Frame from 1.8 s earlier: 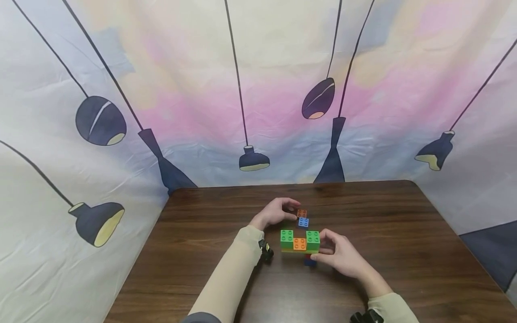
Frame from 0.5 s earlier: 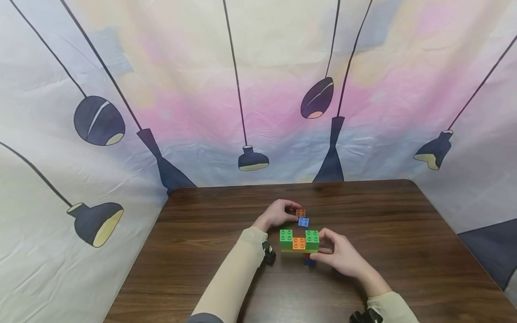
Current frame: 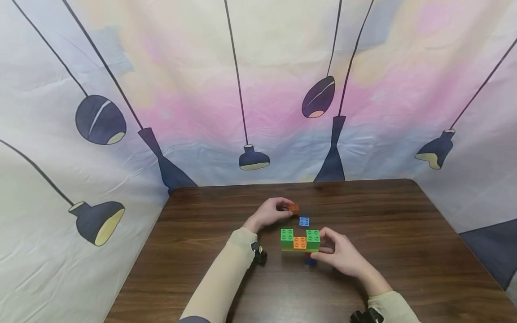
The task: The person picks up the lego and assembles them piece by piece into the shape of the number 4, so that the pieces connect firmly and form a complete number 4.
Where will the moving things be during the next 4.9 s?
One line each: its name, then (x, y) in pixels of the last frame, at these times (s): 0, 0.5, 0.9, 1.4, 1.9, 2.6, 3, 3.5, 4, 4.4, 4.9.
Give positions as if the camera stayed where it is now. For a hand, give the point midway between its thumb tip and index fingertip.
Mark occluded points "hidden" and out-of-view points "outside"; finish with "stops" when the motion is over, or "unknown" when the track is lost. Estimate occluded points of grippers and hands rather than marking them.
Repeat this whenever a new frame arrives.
brown-orange square lego brick: (293, 209) (281, 205) (279, 219) (284, 229) (287, 230) stops
left hand: (287, 210) (274, 207) (272, 221) (278, 232) (281, 233) (282, 232) (284, 234) (284, 234) (284, 234) (283, 234) (275, 220)

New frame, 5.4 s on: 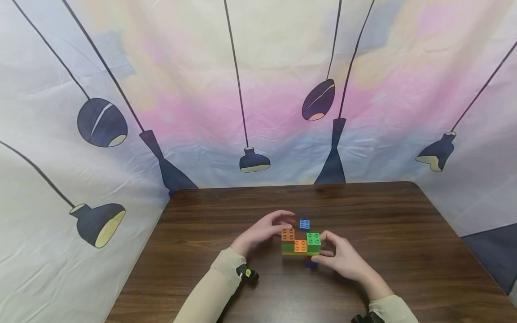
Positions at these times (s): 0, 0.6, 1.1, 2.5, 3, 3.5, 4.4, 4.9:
light blue square lego brick: (305, 224) (305, 224) (305, 224) (296, 208) (304, 226) (312, 233) stops
multicolored lego assembly: (302, 248) (302, 248) (302, 247) (302, 247) (303, 250) (309, 251) stops
left hand: (287, 222) (299, 226) (300, 226) (291, 210) (301, 228) (307, 237) (308, 241) (310, 241)

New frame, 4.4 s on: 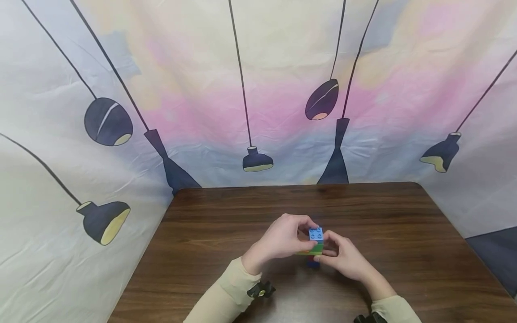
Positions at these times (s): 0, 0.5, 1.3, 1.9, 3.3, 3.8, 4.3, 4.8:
brown-orange square lego brick: hidden hidden hidden hidden (291, 237) (292, 237) (292, 227) (287, 212)
light blue square lego brick: (316, 235) (316, 235) (317, 236) (317, 236) (317, 236) (318, 236) (318, 227) (310, 213)
multicolored lego assembly: (313, 251) (315, 252) (316, 253) (316, 252) (305, 250) (306, 249) (308, 246) (303, 236)
left hand: (311, 240) (312, 240) (313, 240) (312, 240) (286, 251) (287, 251) (286, 244) (279, 230)

